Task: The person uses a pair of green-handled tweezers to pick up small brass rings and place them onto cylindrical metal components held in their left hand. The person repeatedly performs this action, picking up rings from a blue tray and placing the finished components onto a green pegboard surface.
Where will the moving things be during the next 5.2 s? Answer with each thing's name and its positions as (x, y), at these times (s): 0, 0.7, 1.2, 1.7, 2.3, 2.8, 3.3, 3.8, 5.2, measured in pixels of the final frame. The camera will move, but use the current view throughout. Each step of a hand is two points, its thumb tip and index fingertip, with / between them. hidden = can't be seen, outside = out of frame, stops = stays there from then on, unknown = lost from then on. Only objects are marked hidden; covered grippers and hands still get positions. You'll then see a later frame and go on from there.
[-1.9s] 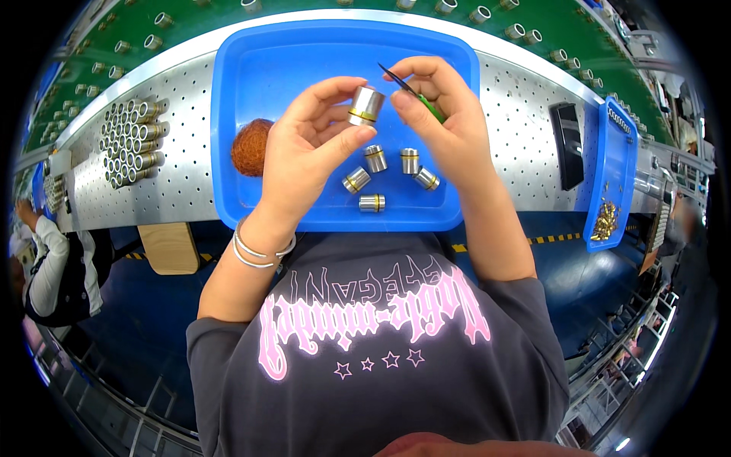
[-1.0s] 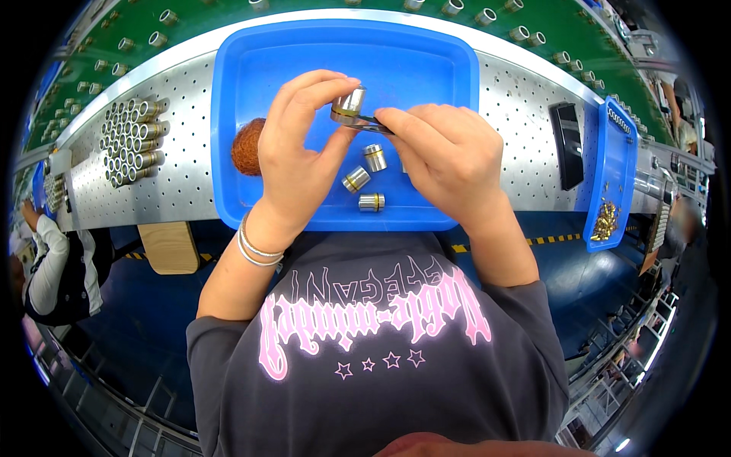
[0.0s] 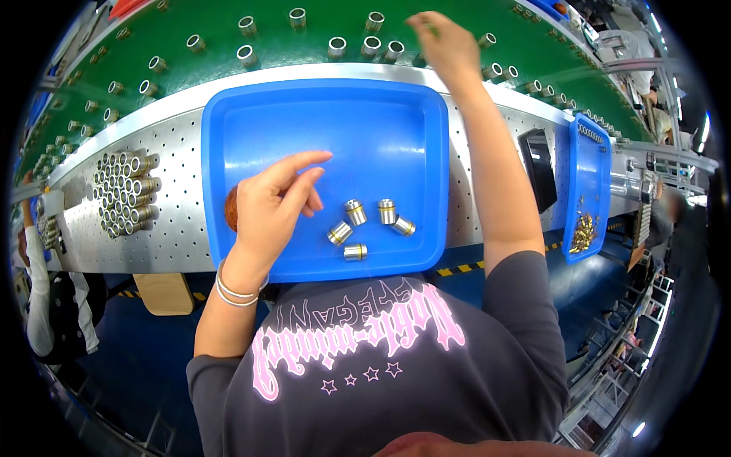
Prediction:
green-handled snips: (429, 27) (436, 83) (349, 181) (385, 161) (359, 171) (385, 164) (381, 161) (405, 144) (376, 156)
steel cylinder with brass ring: (488, 40) (393, 91) (361, 123) (318, 172) (320, 164) (307, 155) (354, 193) (329, 165) (321, 162)
left hand: (318, 177)/(322, 158) (326, 167)/(330, 140) (337, 188)/(330, 146) (316, 174)/(318, 139) (320, 172)/(315, 135) (301, 161)/(302, 127) (349, 196)/(343, 138) (325, 174)/(325, 136) (323, 172)/(315, 131)
right hand: (412, 25)/(416, 23) (411, 84)/(408, 81) (343, 186)/(335, 166) (351, 179)/(350, 176) (339, 183)/(344, 165) (368, 174)/(371, 160) (364, 179)/(353, 163) (369, 167)/(372, 165) (350, 171)/(349, 151)

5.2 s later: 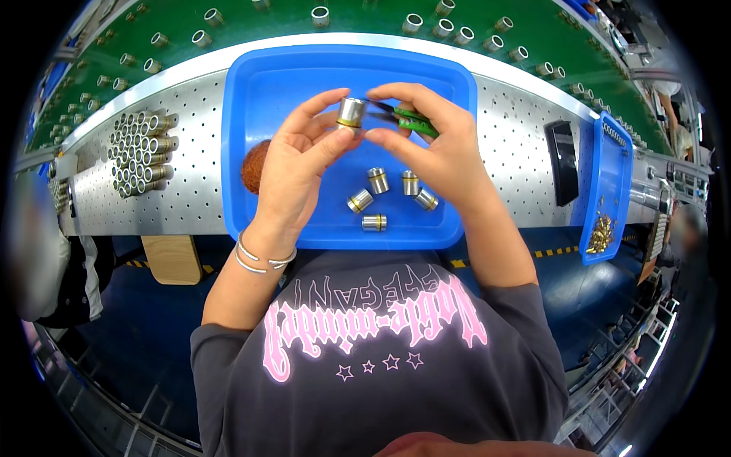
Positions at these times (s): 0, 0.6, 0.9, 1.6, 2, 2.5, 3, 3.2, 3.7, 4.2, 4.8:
green-handled snips: (405, 119) (410, 80) (451, 59) (402, 77) (390, 123) (398, 118) (391, 117) (396, 113) (392, 127) (425, 114) (395, 130)
steel cylinder with brass ring: (351, 113) (364, 126) (341, 112) (329, 108) (333, 111) (341, 112) (336, 111) (338, 113) (342, 121) (333, 112) (343, 118)
left hand: (350, 130)/(344, 92) (362, 143)/(355, 96) (342, 126)/(341, 94) (332, 120)/(330, 89) (334, 123)/(329, 90) (337, 123)/(337, 89) (326, 115)/(336, 89) (327, 117)/(338, 90) (351, 134)/(355, 100) (342, 123)/(339, 88) (353, 132)/(343, 91)
right hand: (378, 132)/(378, 111) (384, 78)/(386, 75) (414, 69)/(411, 72) (392, 98)/(387, 75) (373, 135)/(375, 113) (374, 130)/(377, 109) (378, 125)/(380, 113) (381, 121)/(386, 108) (386, 129)/(384, 113) (394, 123)/(402, 95) (378, 134)/(377, 115)

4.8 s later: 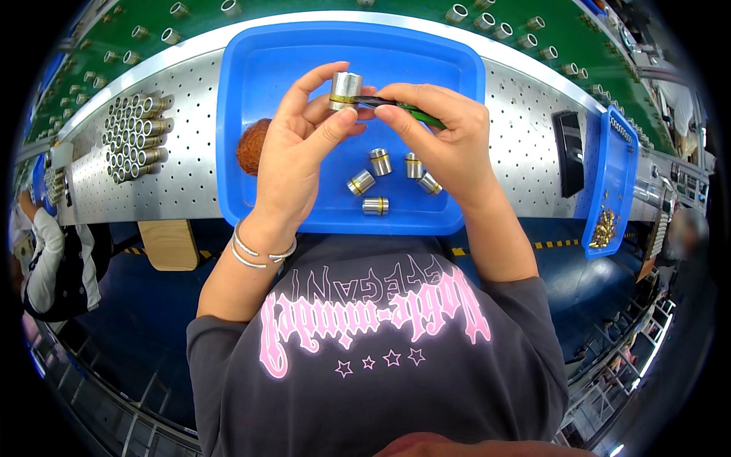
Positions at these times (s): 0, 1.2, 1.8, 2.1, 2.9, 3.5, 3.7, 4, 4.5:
green-handled snips: (400, 109) (548, 28) (440, 61) (392, 123) (455, 116) (461, 106) (455, 98) (474, 88) (467, 50)
steel cylinder with brass ring: (345, 90) outside outside stops
steel cylinder with brass ring: (535, 24) (544, 25) (424, 64) (402, 77) (354, 110) (406, 125) (410, 116) (397, 97) (406, 114)
left hand: (355, 109)/(345, 67) outside (393, 97)/(396, 57) (370, 129)/(365, 85) (341, 110)/(347, 79) (375, 130)/(368, 78) (372, 125)/(374, 83) (362, 112)/(367, 79) (381, 131)/(381, 88)
right hand: (382, 112)/(381, 93) (542, 27)/(546, 27) (416, 73)/(411, 70) (374, 131)/(371, 107) (398, 122)/(401, 121) (420, 122)/(411, 89) (416, 115)/(412, 100) (425, 102)/(426, 99) (431, 41)/(420, 45)

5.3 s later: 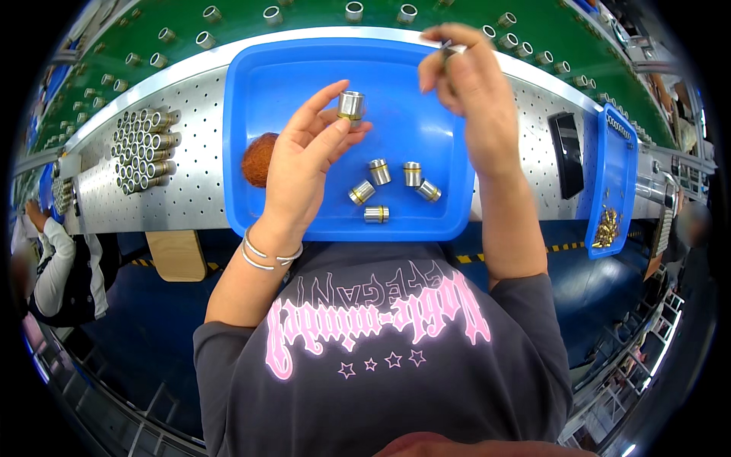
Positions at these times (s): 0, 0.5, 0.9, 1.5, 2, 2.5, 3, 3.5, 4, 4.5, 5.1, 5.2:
green-handled snips: (445, 57) (401, 123) (408, 123) (403, 115) (412, 110) (426, 100) (399, 123) (412, 122) (504, 62) (533, 30) (433, 82) (396, 109)
steel cylinder with brass ring: (351, 107) (353, 107) (361, 110) (361, 113) (363, 113) (365, 112) (358, 110) (365, 111) (288, 26) (296, 10) (301, 5) (301, 5)
steel cylinder with brass ring: (506, 19) (506, 19) (506, 19) (506, 19) (506, 19) (506, 19) (506, 19) (506, 19) (506, 19) (539, 30) (411, 75) (405, 79)
left hand: (349, 121)/(347, 88) (350, 122)/(342, 86) (354, 124)/(346, 89) (352, 119)/(351, 90) (359, 125)/(360, 90) (360, 123)/(361, 90) (360, 125)/(348, 84) (365, 128)/(350, 87) (278, 22)/(284, 28) (286, 24)/(286, 17) (383, 110)/(383, 74) (377, 120)/(378, 83)
right hand: (438, 70)/(426, 47) (383, 127)/(385, 113) (386, 128)/(390, 113) (383, 123)/(386, 108) (391, 111)/(394, 101) (398, 113)/(405, 86) (383, 126)/(384, 112) (391, 125)/(397, 113) (486, 57)/(483, 51) (531, 30)/(533, 29) (401, 90)/(399, 73) (387, 110)/(384, 89)

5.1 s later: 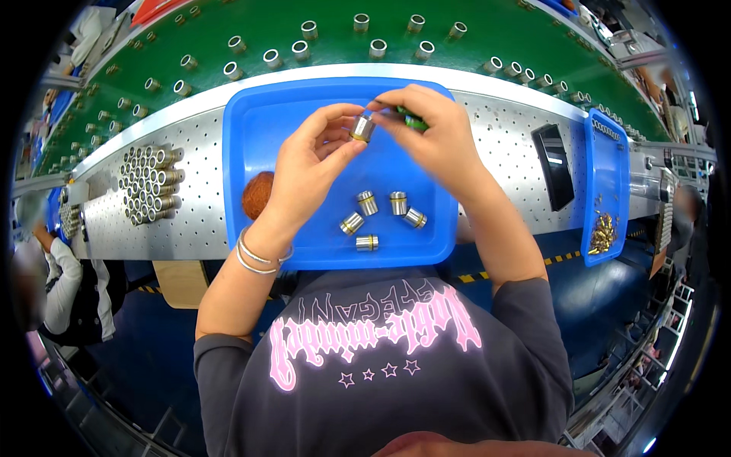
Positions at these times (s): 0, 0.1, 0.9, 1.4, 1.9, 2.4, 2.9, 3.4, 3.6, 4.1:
green-handled snips: (407, 117) (373, 146) (418, 152) (417, 150) (416, 140) (452, 98) (477, 129) (460, 89) (392, 139) (358, 160)
steel cylinder with brass ring: (362, 129) (358, 133) (329, 165) (361, 189) (355, 175) (355, 181) (337, 165) (334, 164) (324, 158) (330, 162)
left hand: (364, 147)/(362, 113) (358, 156)/(357, 122) (335, 161)/(340, 129) (360, 184)/(358, 133) (354, 175)/(356, 140) (357, 180)/(355, 142) (340, 164)/(340, 132) (342, 166)/(340, 132) (331, 158)/(327, 126) (339, 169)/(334, 132)
right hand: (377, 128)/(374, 111) (366, 148)/(361, 129) (382, 164)/(383, 161) (387, 164)/(378, 140) (385, 152)/(389, 154) (420, 94)/(414, 99) (425, 134)/(421, 133) (419, 96)/(405, 81) (376, 144)/(372, 122) (359, 165)/(348, 149)

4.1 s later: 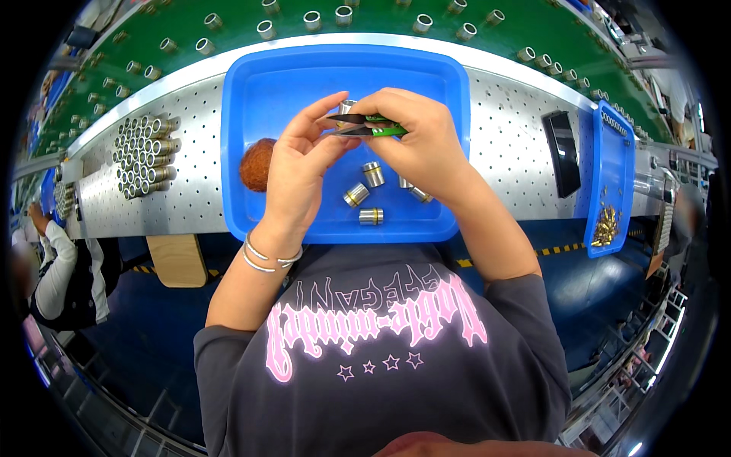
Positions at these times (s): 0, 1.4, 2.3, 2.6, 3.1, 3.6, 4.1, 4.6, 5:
green-handled snips: (369, 126) (390, 122) (399, 113) (407, 105) (427, 111) (392, 124) (391, 124) (426, 86) (438, 22)
steel cylinder with brass ring: (347, 112) (341, 112) (344, 112) (342, 112) (348, 120) (335, 110) (344, 113) (387, 89) (433, 20)
left hand: (347, 134)/(344, 97) (344, 127)/(333, 92) (333, 117)/(343, 93) (348, 125)/(346, 93) (350, 131)/(355, 97) (347, 125)/(335, 89) (355, 129)/(340, 90) (334, 117)/(354, 105) (362, 154)/(359, 162)
right hand: (370, 130)/(358, 113) (374, 127)/(378, 115) (378, 111)/(378, 102) (381, 105)/(382, 105) (398, 102)/(399, 91) (375, 129)/(377, 114) (377, 127)/(379, 116) (399, 90)/(394, 85) (432, 22)/(438, 17)

